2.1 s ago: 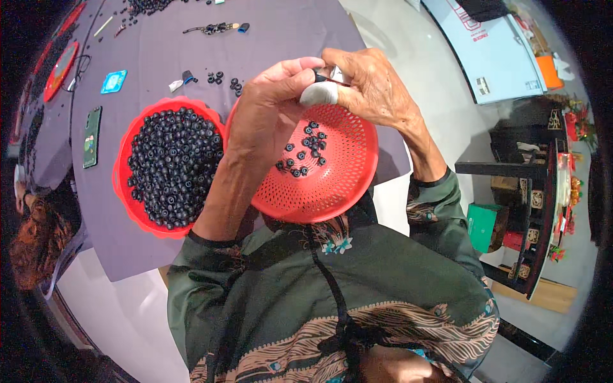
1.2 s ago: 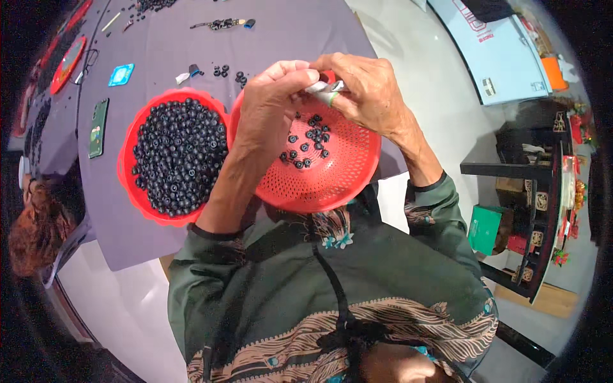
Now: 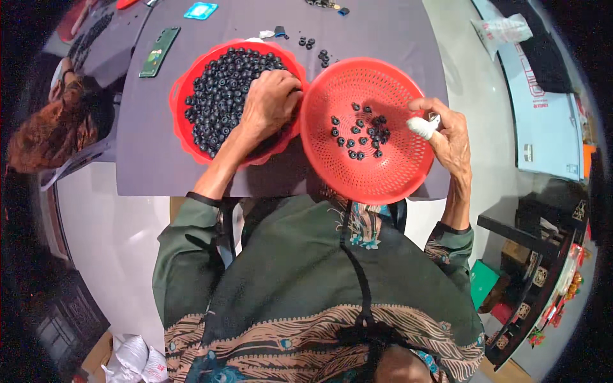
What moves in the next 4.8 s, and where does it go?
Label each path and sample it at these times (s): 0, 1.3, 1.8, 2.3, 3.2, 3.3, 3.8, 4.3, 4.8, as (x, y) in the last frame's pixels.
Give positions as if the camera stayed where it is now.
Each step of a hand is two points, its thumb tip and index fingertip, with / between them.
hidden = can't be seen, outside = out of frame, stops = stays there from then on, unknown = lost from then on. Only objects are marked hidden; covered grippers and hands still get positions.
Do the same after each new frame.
small knife with white-wrapped handle: (433, 120) (425, 128) (427, 135) (427, 135) (423, 132) (424, 133) (422, 130) (421, 132) (415, 123)
handful of dark berries: hidden hidden hidden hidden (226, 86) (227, 89) (221, 88) (211, 90) (233, 78)
left hand: (299, 93)/(297, 87) (249, 89)/(240, 71) (272, 105)/(263, 89) (252, 81)/(250, 83) (210, 74)/(223, 61) (211, 73)/(226, 61) (206, 73)/(223, 66) (195, 73)/(211, 67) (216, 59)/(235, 53)
right hand: (409, 124)/(413, 110) (405, 133)/(409, 121) (405, 136)/(409, 125) (406, 137)/(410, 126) (402, 135)/(408, 125) (402, 137)/(408, 126) (401, 135)/(407, 125) (399, 137)/(404, 126) (391, 131)/(395, 116)

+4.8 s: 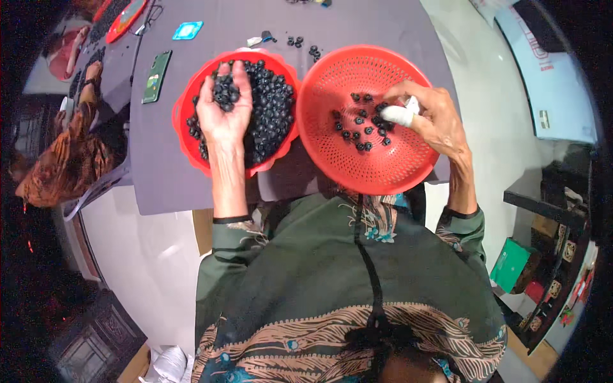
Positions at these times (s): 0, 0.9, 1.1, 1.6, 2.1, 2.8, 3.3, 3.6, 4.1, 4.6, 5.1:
small knife with white-wrapped handle: (412, 104) (393, 57) (392, 56) (399, 61) (404, 73) (417, 71) (410, 73) (413, 74) (418, 66) (419, 66) (411, 66)
handful of dark berries: (226, 92) (366, 87) (359, 83) (359, 86) (356, 93) (361, 86) stops
single dark berry: hidden hidden hidden (375, 53) (374, 64) (382, 60) (384, 62) (386, 64) (388, 60) (381, 60) (380, 61)
left hand: (207, 78)/(222, 68) (361, 52)/(388, 64) (353, 48)/(380, 62) (357, 54)/(370, 64) (364, 61)/(375, 70) (370, 57)/(378, 66) (372, 60)/(380, 66) (376, 62)/(380, 64) (377, 58)/(385, 58) (372, 60)/(378, 61) (370, 59)/(375, 61)
right hand: (387, 117)/(390, 100) (373, 70)/(370, 64) (368, 66)/(366, 60) (383, 61)/(379, 47) (384, 74)/(379, 57) (388, 74)/(384, 54) (385, 75)/(383, 56) (388, 76)/(387, 56) (400, 72)/(414, 72) (395, 71)/(411, 70) (392, 67)/(404, 66)

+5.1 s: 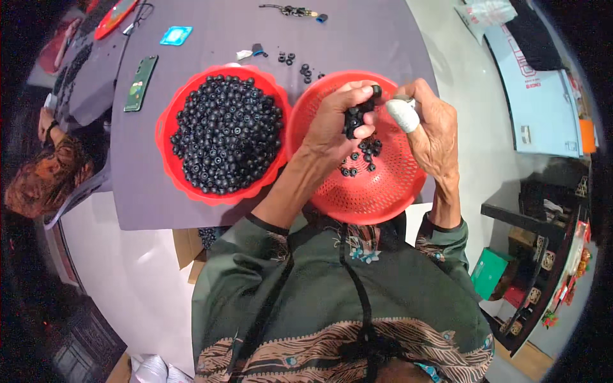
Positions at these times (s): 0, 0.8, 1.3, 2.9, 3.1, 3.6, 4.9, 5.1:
single dark berry: (375, 91) (388, 93) (390, 94) stops
left hand: (365, 89)/(370, 90) (379, 88)/(387, 89) (382, 88)/(389, 85) stops
right hand: (391, 105)/(401, 102) (381, 112)/(402, 102) (381, 113)/(404, 103) (380, 109)/(405, 101) (379, 110)/(406, 100) (385, 106)/(396, 98) (380, 112)/(409, 98) (381, 111)/(404, 99)

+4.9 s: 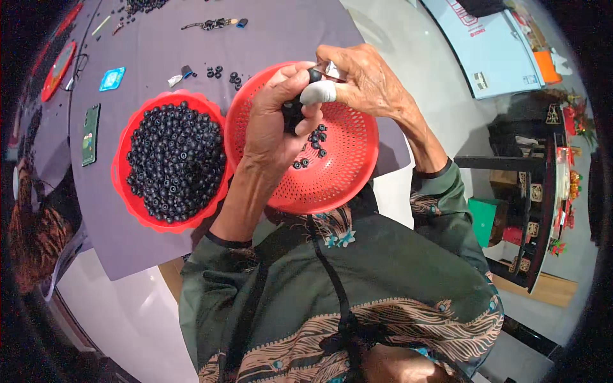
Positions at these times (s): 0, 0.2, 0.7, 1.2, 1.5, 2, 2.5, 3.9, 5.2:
small knife with white-wrapped handle: (331, 70) (331, 73) (345, 78) (334, 99) (330, 89) (344, 79) (351, 80) (353, 76) (367, 77)
handful of dark berries: (292, 111) (292, 113) (289, 124) (295, 119) (297, 115) (295, 116) (292, 114) (305, 113) (306, 106)
single dark berry: (314, 76) (315, 77) (308, 94) hidden hidden hidden hidden hidden hidden
single dark berry: hidden hidden hidden hidden hidden (309, 79) (312, 80) (330, 79) (330, 68)
left hand: (300, 69)/(312, 68) (300, 70)/(313, 69) (297, 90)/(307, 88) (289, 81)/(313, 90) (288, 74)/(315, 86) (290, 74)/(307, 83) (301, 78)/(310, 84) (315, 73)/(331, 83) (316, 65)/(329, 71)
right hand: (306, 97)/(335, 75) (306, 96)/(331, 77) (320, 93)/(331, 82) (312, 109)/(307, 94) (314, 99)/(308, 85) (323, 82)/(321, 74) (330, 89)/(317, 68) (328, 101)/(344, 81) (332, 84)/(338, 60)

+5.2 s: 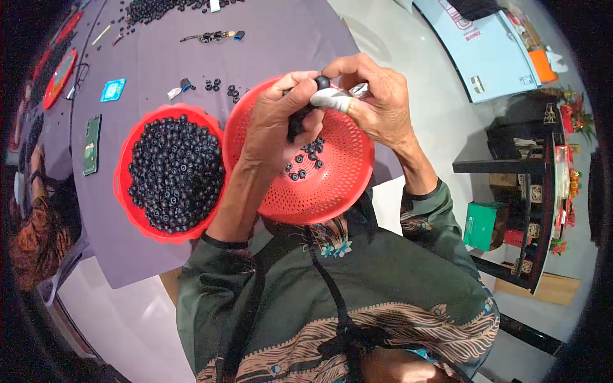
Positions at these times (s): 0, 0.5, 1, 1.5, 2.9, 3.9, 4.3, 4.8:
small knife with white-wrapped handle: (358, 90) (357, 83) (351, 79) (342, 75) (327, 84) (329, 83) (330, 85) (347, 84)
right hand: (324, 98)/(329, 75) (335, 100)/(346, 88) (323, 115)/(350, 87) (317, 98)/(341, 85) (309, 99)/(330, 89) (304, 107)/(332, 89) (307, 107)/(331, 89) (317, 98)/(319, 77)

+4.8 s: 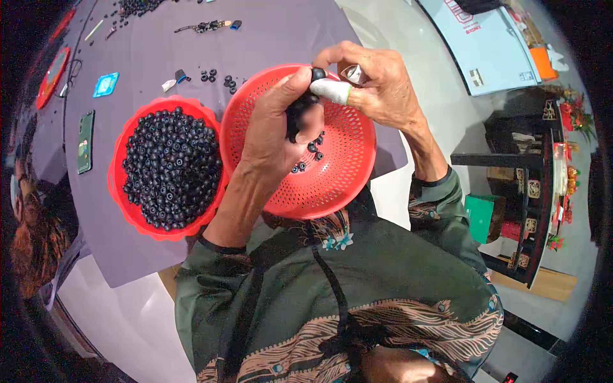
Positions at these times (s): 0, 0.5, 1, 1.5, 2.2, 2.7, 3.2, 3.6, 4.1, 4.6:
small knife with white-wrapped handle: (352, 74) (359, 75) (367, 79) (351, 108) (357, 99) (347, 94) (356, 105) (323, 98) (331, 103) (344, 87)
handful of dark berries: (298, 113) (298, 113) (302, 115) (304, 113) (301, 115) (297, 120) (285, 115) (285, 119) (291, 123) (289, 123)
single dark berry: hidden hidden hidden hidden hidden hidden hidden hidden (306, 113) (312, 96)
left hand: (303, 69)/(320, 81) (308, 76)/(321, 85) (312, 73)/(323, 84) (308, 71)/(318, 81) (308, 73)/(323, 78) (299, 77)/(314, 86) (271, 76)/(295, 84) (279, 79)/(298, 91) (291, 85)/(302, 98) (294, 81)/(307, 92)
right hand: (321, 88)/(323, 66) (326, 87)/(322, 68) (333, 90)/(327, 63) (342, 95)/(330, 62) (344, 96)/(333, 60) (337, 94)/(319, 69) (331, 110)/(321, 88) (320, 105)/(297, 92) (327, 117)/(303, 103) (318, 105)/(311, 98)

